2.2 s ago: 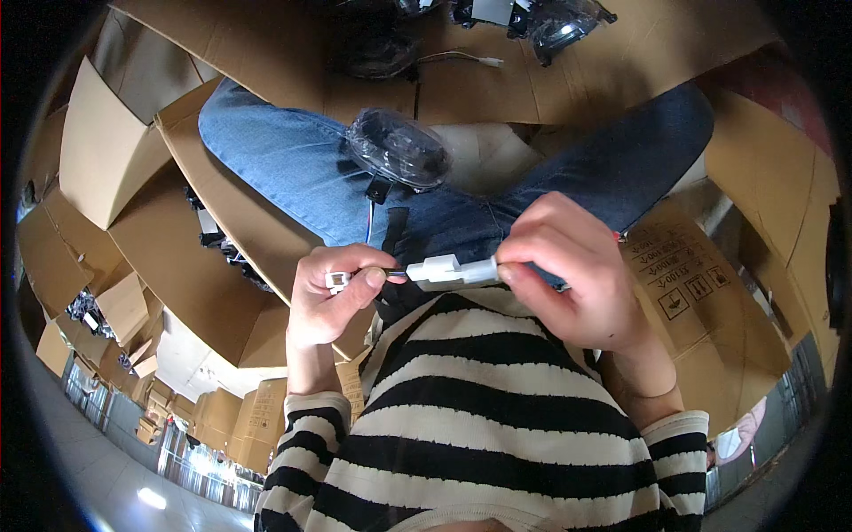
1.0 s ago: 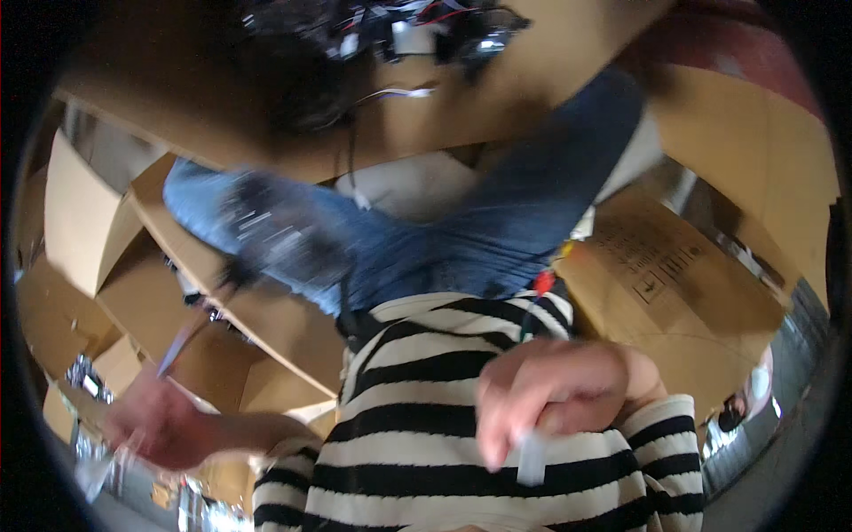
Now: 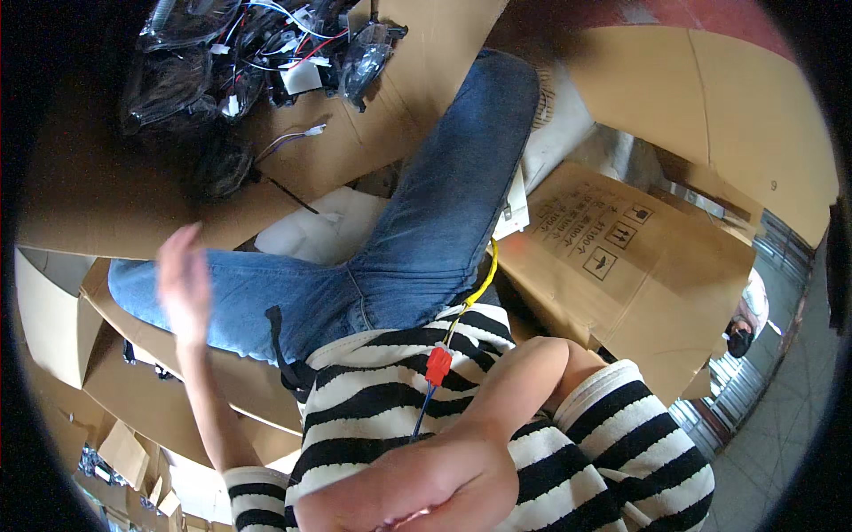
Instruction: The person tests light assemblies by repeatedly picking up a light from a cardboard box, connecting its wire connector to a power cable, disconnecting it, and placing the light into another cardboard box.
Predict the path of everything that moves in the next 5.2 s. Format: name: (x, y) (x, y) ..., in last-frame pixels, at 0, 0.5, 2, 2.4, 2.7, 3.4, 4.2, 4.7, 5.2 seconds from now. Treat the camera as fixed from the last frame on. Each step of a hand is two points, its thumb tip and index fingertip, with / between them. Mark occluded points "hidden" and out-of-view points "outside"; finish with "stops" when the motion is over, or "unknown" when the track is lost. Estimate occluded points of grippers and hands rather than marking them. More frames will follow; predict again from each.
power cable with white connector: (426, 403) (412, 364) (337, 274) (343, 267) (342, 262) (340, 244) (346, 231) (353, 282) (348, 297)
black light assembly with clear lens: (222, 166) (222, 166) (251, 157) (249, 153) (248, 153) (264, 177) (267, 178) (255, 209) (254, 207)
left hand: (193, 257)/(189, 229) (293, 160)/(292, 131) (289, 241)/(298, 229) (295, 223)/(306, 206) (300, 216)/(303, 210) (305, 248)/(299, 242) (311, 244)/(308, 239) (319, 294)/(316, 252) (315, 304)/(322, 296)
right hand: outside outside (350, 269)/(351, 271) (356, 263)/(359, 264) (356, 258)/(359, 260) (353, 244)/(356, 247) (360, 232)/(367, 230) (368, 278)/(370, 278) (364, 292)/(368, 295)

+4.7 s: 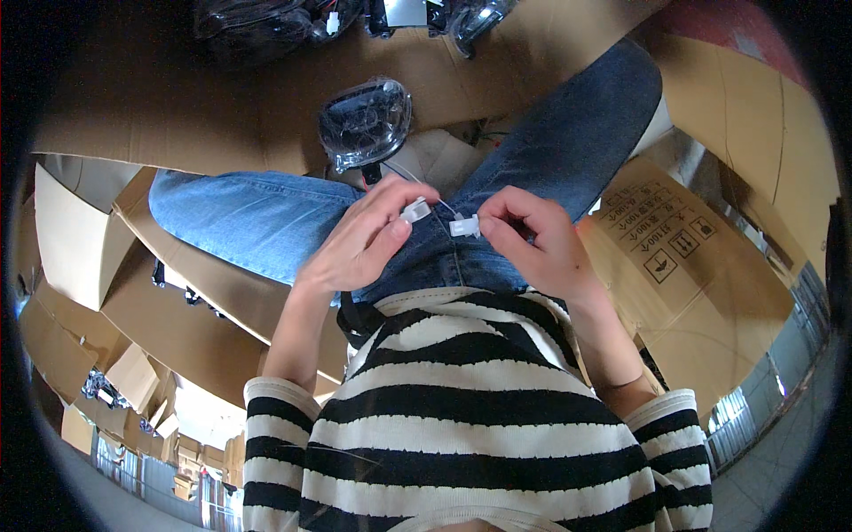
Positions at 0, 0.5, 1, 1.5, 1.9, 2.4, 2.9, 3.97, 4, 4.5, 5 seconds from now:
power cable with white connector: (465, 227) (459, 243) (461, 225) (504, 216) (476, 223) (500, 200) (523, 184) (478, 304) (477, 307) (481, 300) (476, 271)
black light assembly with clear lens: (365, 125) (363, 123) (359, 122) (241, 244) (131, 297) hidden hidden hidden hidden hidden hidden
black light assembly with clear lens: hidden hidden hidden hidden outside outside outside (382, 172) (383, 172) (399, 195) (392, 181)
left hand: (418, 233)/(423, 187) (409, 244)/(421, 236) (419, 232)/(425, 224) (108, 471)/(119, 472) (103, 374)/(99, 377) outside/(419, 17) outside (411, 328)/(409, 315) (412, 330)/(411, 316) (408, 315)/(413, 317) (416, 287)/(426, 288)
right hand: (484, 228)/(483, 228) (480, 242)/(479, 245) (479, 226)/(480, 224) (522, 221)/(522, 234) (496, 226)/(497, 230) (515, 209)/(516, 217) (538, 190)/(535, 203) (502, 305)/(510, 305) (499, 307)/(507, 307) (506, 305)/(515, 302) (497, 282)/(505, 278)

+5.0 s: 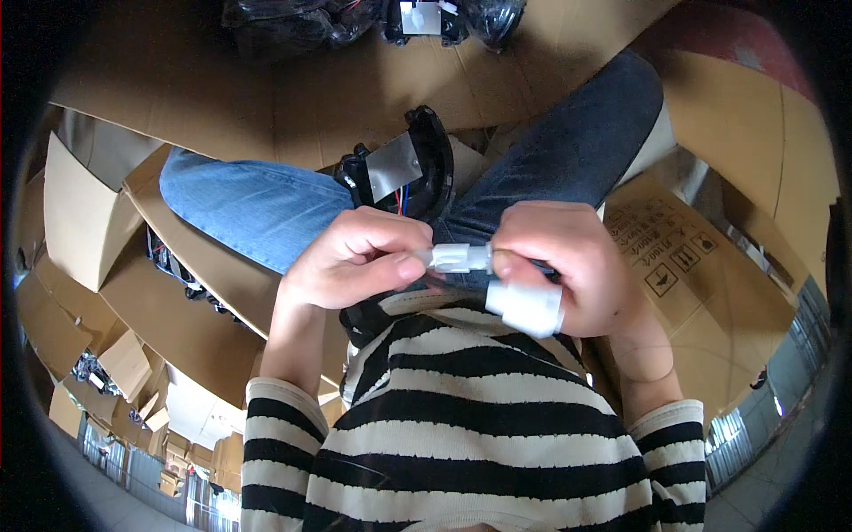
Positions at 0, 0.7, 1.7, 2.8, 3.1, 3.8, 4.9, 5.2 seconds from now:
power cable with white connector: (479, 258) (495, 307) (538, 257) (545, 195) (544, 164) (520, 198) (526, 224) (557, 197)
black light assembly with clear lens: (402, 170) (373, 157) (198, 302) hidden hidden hidden hidden hidden
black light assembly with clear lens: (353, 21) (353, 21) (353, 21) (353, 21) (362, 18) (426, 135) (385, 146) (395, 166)
left hand: (420, 272)/(429, 276) (349, 293)/(355, 278) (94, 456)/(93, 449) (409, 24)/(396, 17) (419, 24)/(400, 17) (399, 69)/(399, 70) (410, 198)/(430, 226) (368, 221)/(418, 229)
right hand: (499, 269)/(507, 265) (516, 300)/(523, 305) (561, 259)/(564, 267) (565, 199)/(569, 209) (566, 164)/(566, 180) (538, 201)/(542, 211) (546, 228)/(552, 230) (588, 205)/(593, 221)

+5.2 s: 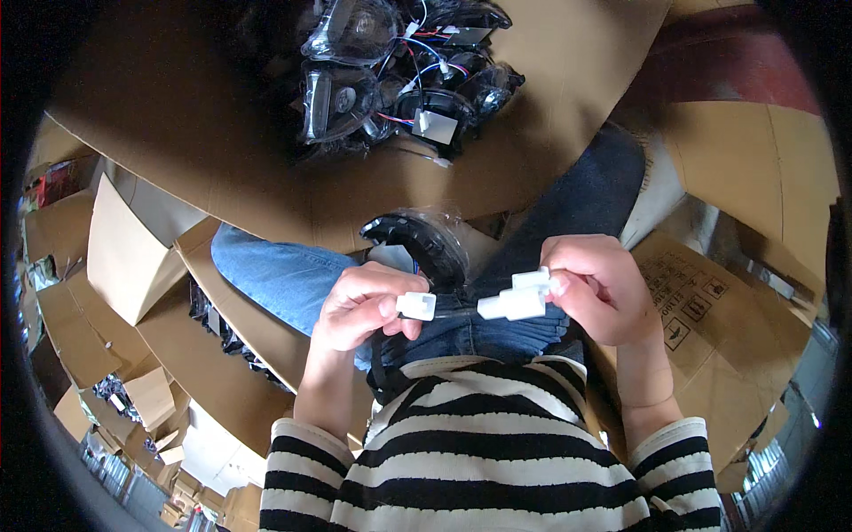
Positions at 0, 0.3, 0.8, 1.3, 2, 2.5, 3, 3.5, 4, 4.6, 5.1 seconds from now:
power cable with white connector: (530, 281) (483, 308) (493, 291) (500, 274) (410, 353) (351, 376) (292, 348) (333, 346) (344, 320) (329, 270) (312, 321)
black light assembly with clear lens: (415, 253) (427, 243) (413, 223) (418, 218) (393, 251) (414, 263) (364, 245) (352, 262) stops
left hand: (387, 304)/(425, 310) (418, 316)/(440, 330) (434, 306)/(437, 313) (438, 278)/(450, 289) (368, 362)/(382, 363) (325, 375)/(352, 381) (276, 364)/(283, 350) (288, 359)/(298, 325) (310, 374)/(311, 354) (299, 373)/(311, 364) (309, 371)/(308, 355)
right hand: (554, 285)/(561, 296) (507, 311)/(522, 313) (515, 311)/(530, 303) (513, 284)/(528, 280) (432, 358)/(443, 349) (368, 380)/(378, 372) (308, 349)/(311, 344) (341, 347)/(351, 344) (354, 322)/(361, 323) (339, 272)/(336, 285) (318, 319)/(329, 328)

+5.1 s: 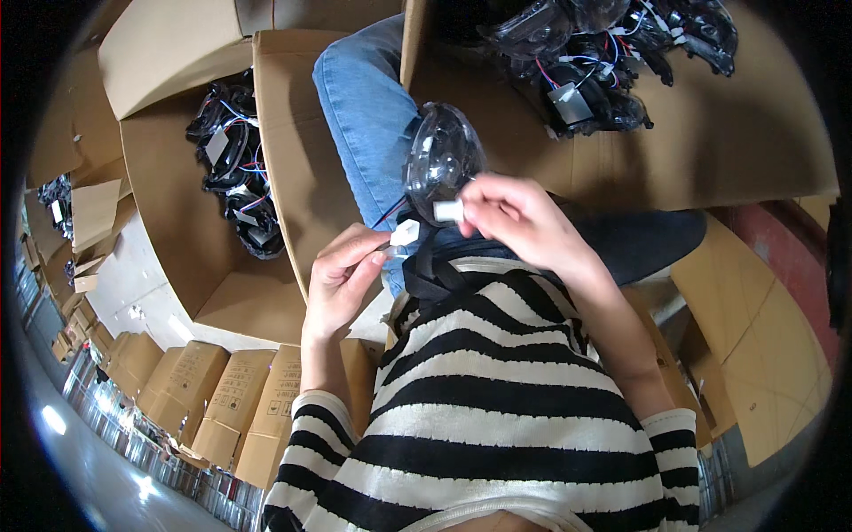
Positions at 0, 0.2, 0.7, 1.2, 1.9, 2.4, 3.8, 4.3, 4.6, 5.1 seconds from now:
power cable with white connector: (449, 210) (450, 247) (478, 256) (553, 269) (588, 263) (596, 261) (436, 288) (450, 295) (457, 274) (495, 270)
black light assembly with clear lens: (442, 160) (447, 162) (453, 161) (179, 239) hidden hidden hidden hidden hidden hidden
black light assembly with clear lens: (571, 102) (571, 102) (571, 102) (571, 102) (571, 102) (563, 93) (436, 185) (452, 186) stops
left hand: (382, 256)/(392, 239) (390, 254)/(403, 240) (405, 262)/(420, 244) (61, 343)/(52, 329) (535, 95)/(537, 101) (546, 94)/(544, 102) (397, 305)/(414, 310) (413, 315)/(406, 324) (421, 296)/(423, 314) (411, 262)/(426, 239)
right hand: (464, 213)/(463, 227) (471, 249)/(475, 254) (494, 261)/(500, 261) (567, 279)/(565, 274) (601, 270)/(599, 266) (609, 264)/(605, 262) (459, 287)/(459, 280) (472, 291)/(479, 286) (476, 273)/(486, 269) (514, 268)/(519, 262)

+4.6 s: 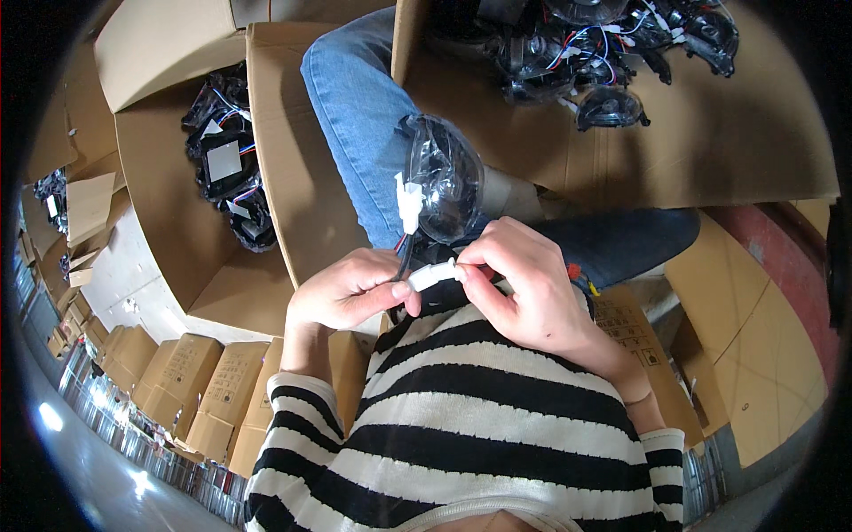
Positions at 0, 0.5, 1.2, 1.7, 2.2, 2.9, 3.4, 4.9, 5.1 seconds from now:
power cable with white connector: (446, 270) (485, 267) (501, 272) (514, 277) (513, 257) (568, 281) (589, 264) (619, 319) (579, 333)
black light assembly with clear lens: (442, 178) (444, 176) (452, 175) (456, 176) (463, 174) (186, 195) hidden hidden hidden
black light assembly with clear lens: (532, 80) (532, 80) (532, 80) (532, 80) (532, 80) (532, 80) (532, 80) (519, 148) (435, 156)
left hand: (410, 292)/(412, 309) (400, 257)/(416, 234) (413, 269)/(436, 251) (405, 262)/(427, 241) (422, 264)/(444, 245) (94, 229)/(110, 228) (534, 103)/(529, 77) (446, 148)/(468, 139) (313, 203)/(339, 188)
right hand: (465, 269)/(475, 266) (504, 265)/(509, 259) (520, 273)/(533, 269) (536, 281)/(550, 276) (532, 264)/(544, 259) (583, 286)/(592, 282) (603, 270)/(607, 268) (627, 319)/(634, 312) (593, 332)/(602, 327)

